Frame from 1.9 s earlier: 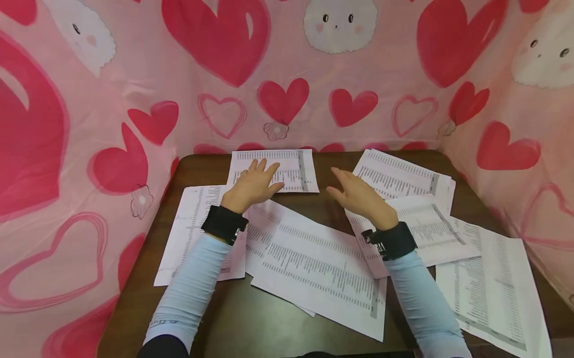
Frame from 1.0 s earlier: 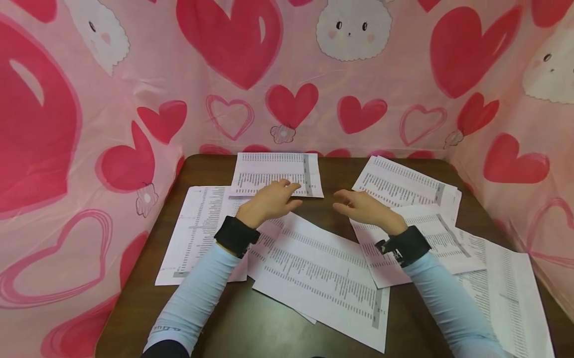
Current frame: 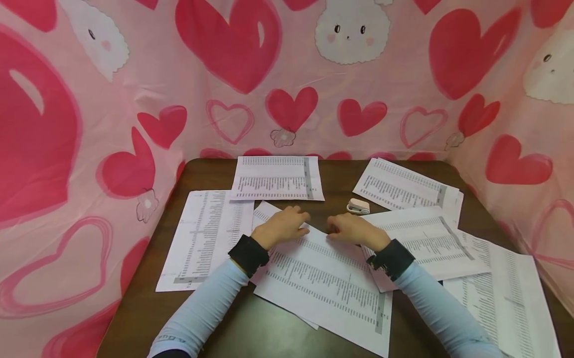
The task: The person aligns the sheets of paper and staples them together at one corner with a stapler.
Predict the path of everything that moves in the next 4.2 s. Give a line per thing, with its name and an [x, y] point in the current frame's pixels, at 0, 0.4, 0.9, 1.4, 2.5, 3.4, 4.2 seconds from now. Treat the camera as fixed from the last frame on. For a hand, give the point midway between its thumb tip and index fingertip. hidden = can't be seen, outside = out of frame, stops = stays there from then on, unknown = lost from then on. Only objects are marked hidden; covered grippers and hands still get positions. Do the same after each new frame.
printed paper sheets: [327, 285] [327, 285] [326, 286] [321, 285] [294, 248] [297, 190] [297, 168]
left hand: [304, 228] [310, 233] [306, 235] [316, 237] [292, 208] [260, 160] [249, 157]
right hand: [325, 238] [328, 242] [326, 244] [323, 238] [343, 217] [358, 187] [337, 178]

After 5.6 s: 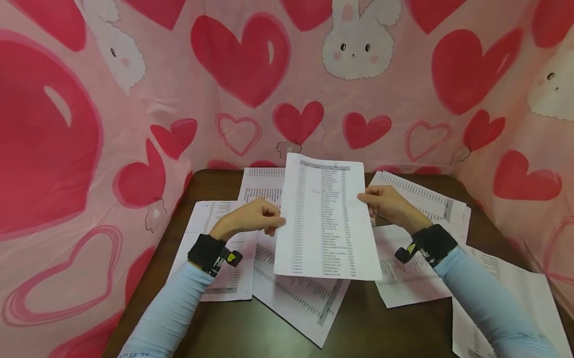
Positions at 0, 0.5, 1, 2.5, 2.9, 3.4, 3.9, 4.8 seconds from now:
printed paper sheets: [326, 214] [330, 239] [334, 256] [330, 269] stops
left hand: [275, 229] [280, 256] [283, 274] [281, 277] [284, 240] [286, 220] [274, 217] [228, 196]
right hand: [356, 198] [357, 219] [359, 237] [358, 247] [352, 224] [318, 223] [288, 232] [263, 249]

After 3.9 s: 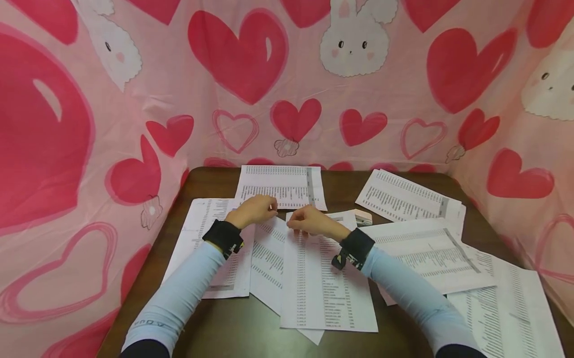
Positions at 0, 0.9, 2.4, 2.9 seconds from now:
printed paper sheets: [205, 243] [205, 243] [218, 251] [222, 258]
left hand: [271, 215] [225, 194] [208, 206] [255, 223]
right hand: [284, 229] [259, 246] [251, 251] [256, 249]

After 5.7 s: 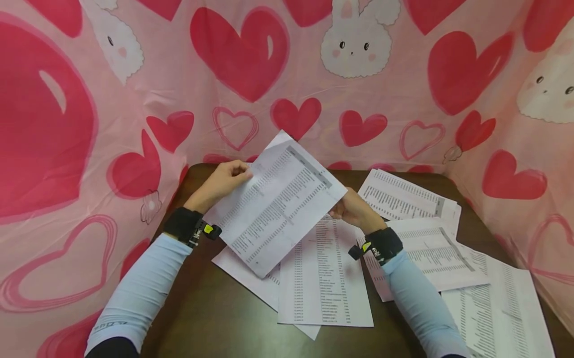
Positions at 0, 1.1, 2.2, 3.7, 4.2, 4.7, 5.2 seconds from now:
printed paper sheets: [276, 203] [292, 204] [326, 243] [329, 264] [327, 266] [325, 267] [322, 267]
left hand: [247, 176] [253, 186] [279, 240] [283, 266] [280, 266] [280, 260] [275, 253]
right hand: [322, 185] [343, 161] [340, 182] [331, 204] [336, 210] [350, 236] [348, 243]

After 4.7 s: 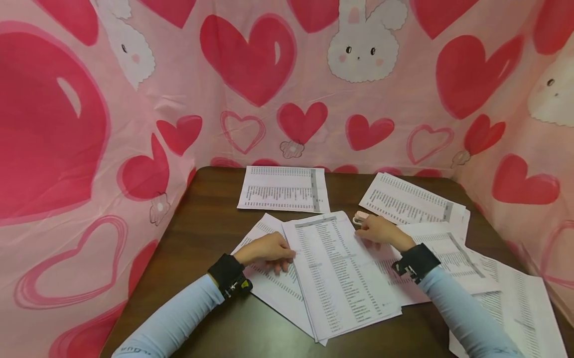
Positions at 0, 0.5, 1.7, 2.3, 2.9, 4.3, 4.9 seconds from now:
printed paper sheets: [279, 281] [279, 281] [279, 281] [272, 258] [256, 247] [256, 220] [224, 229]
left hand: [288, 264] [283, 257] [249, 224] [250, 223] [244, 202] [216, 154] [245, 176]
right hand: [358, 239] [356, 246] [291, 246] [274, 240] [272, 231] [258, 190] [249, 180]

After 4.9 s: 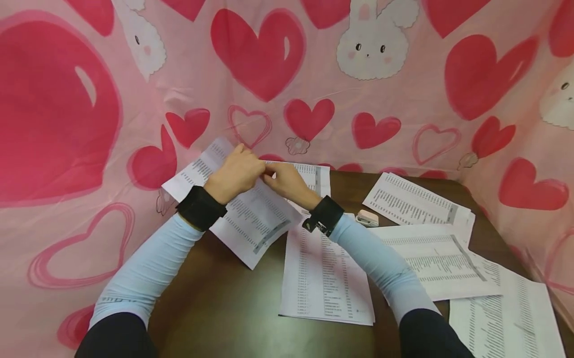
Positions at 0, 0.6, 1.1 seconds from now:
printed paper sheets: [237, 204] [251, 204] hidden
right hand: [254, 174] [283, 171] unknown

